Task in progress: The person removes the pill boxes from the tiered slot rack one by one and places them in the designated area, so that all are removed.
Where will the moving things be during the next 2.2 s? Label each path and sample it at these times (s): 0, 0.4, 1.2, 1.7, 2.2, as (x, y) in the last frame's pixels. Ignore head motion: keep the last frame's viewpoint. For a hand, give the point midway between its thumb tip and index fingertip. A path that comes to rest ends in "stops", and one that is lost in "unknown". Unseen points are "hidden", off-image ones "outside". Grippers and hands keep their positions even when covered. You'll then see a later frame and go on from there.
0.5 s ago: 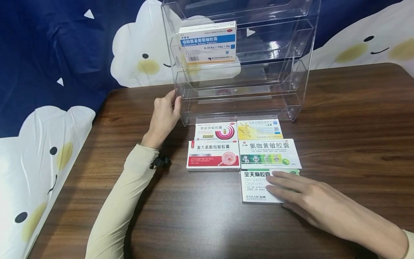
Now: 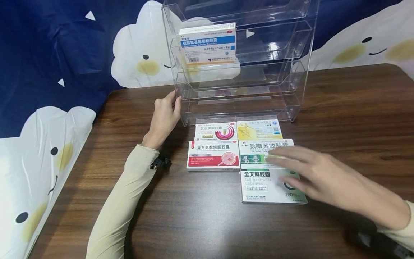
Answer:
right hand: (276, 171) (269, 124) (254, 57) (248, 36) (238, 38)

